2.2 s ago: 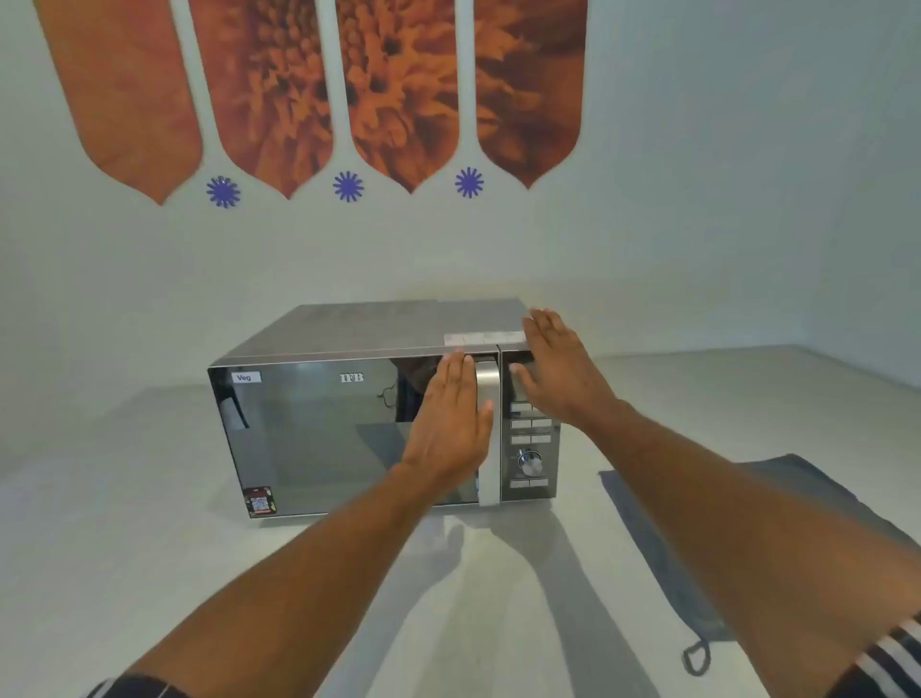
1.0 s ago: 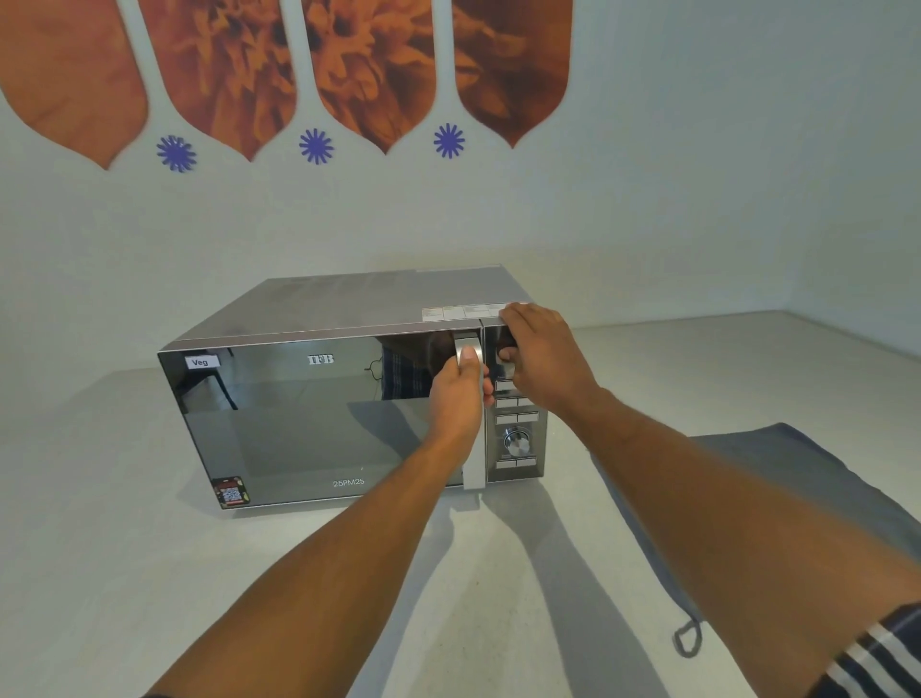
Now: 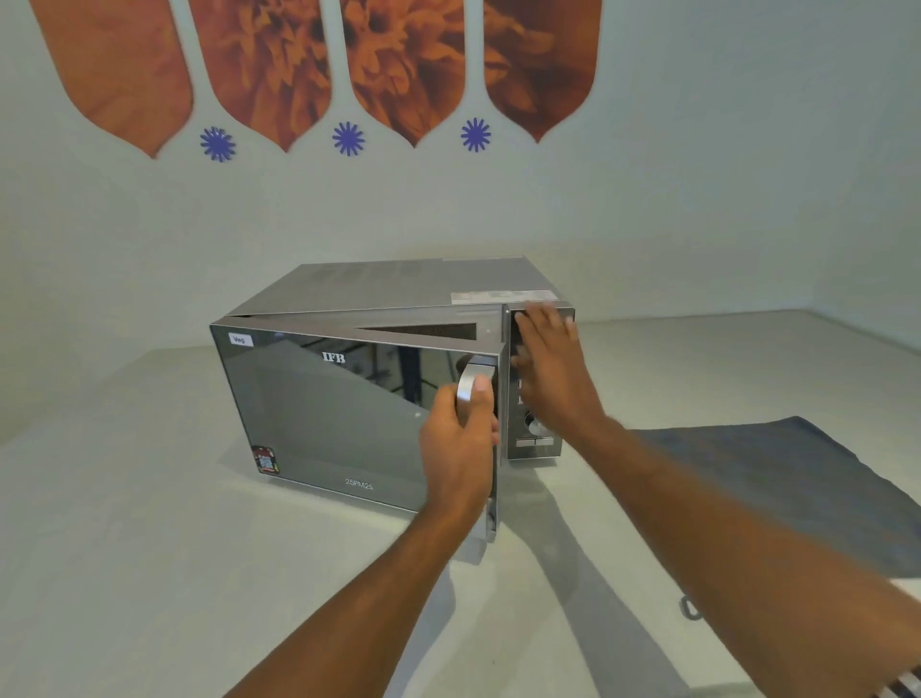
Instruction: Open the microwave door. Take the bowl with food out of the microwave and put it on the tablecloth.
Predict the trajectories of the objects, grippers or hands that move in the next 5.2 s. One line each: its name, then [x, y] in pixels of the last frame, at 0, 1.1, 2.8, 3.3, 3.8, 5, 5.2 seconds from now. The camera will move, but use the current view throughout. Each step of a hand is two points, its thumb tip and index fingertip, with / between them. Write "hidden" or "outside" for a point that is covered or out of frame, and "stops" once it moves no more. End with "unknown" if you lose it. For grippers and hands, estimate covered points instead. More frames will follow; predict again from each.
mirrored microwave door: [354, 419] [283, 471] [147, 482] stops
glass bowl with orange food: hidden [389, 378] [389, 378] [391, 378] [395, 384] [632, 471] [681, 465]
left hand: [483, 377]/[490, 400] [441, 479]/[402, 422] [358, 366]/[360, 368] [361, 367]/[368, 370] [362, 385]/[373, 375] [593, 463]/[590, 443] [644, 453]/[658, 439]
right hand: [514, 362]/[518, 313] [374, 521]/[357, 515] unknown

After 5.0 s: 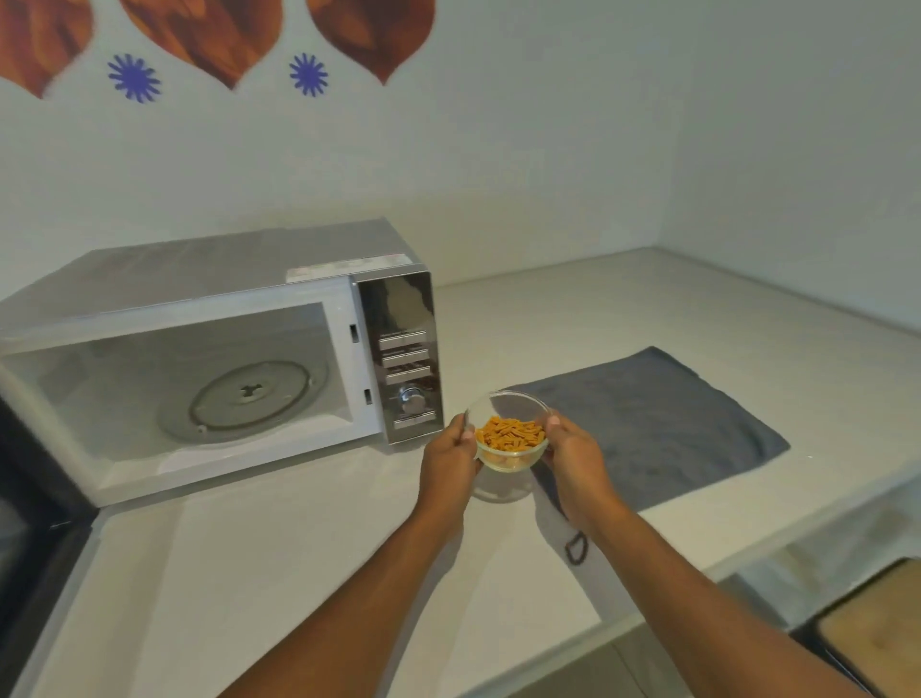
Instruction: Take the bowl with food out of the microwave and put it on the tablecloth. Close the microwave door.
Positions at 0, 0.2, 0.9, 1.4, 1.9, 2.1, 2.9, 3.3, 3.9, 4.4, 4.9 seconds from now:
mirrored microwave door: [29, 554] [29, 554] [29, 554] [29, 554] [29, 554] [29, 554] outside outside [77, 523] [146, 461] [175, 424]
glass bowl with orange food: [509, 432] [554, 415] [578, 413] [573, 409] [580, 412] stops
left hand: [469, 435]/[466, 413] [518, 412]/[530, 395] [550, 403]/[562, 397] [519, 412]/[530, 418] [357, 461]/[366, 475] [266, 501]/[278, 514] outside outside [282, 654]/[310, 628] [292, 427]/[292, 402] [338, 366]/[342, 362]
right hand: [546, 424]/[522, 429] [593, 407]/[568, 412] [620, 403]/[594, 410] [596, 372]/[584, 381] [404, 442]/[398, 458] [317, 479]/[315, 500] outside outside [314, 432]/[248, 388] [330, 474]/[326, 450] [352, 415]/[341, 422]

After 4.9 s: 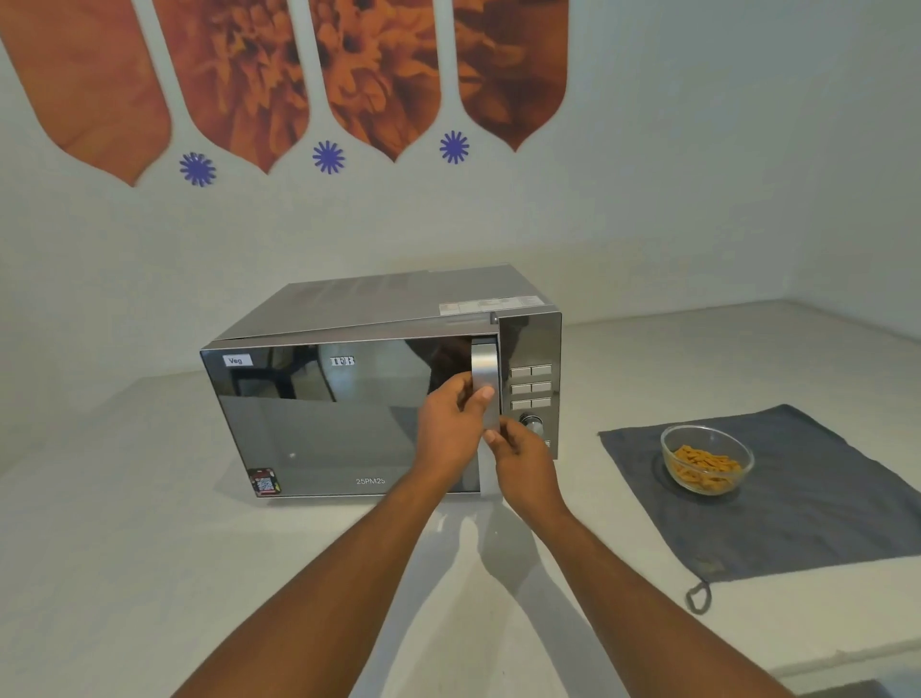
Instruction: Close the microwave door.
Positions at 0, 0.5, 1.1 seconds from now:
left hand: [485, 386]/[487, 383] [487, 370]/[486, 363] [487, 364]/[484, 359]
right hand: [489, 429]/[479, 435] [493, 411]/[485, 414] [491, 406]/[483, 413]

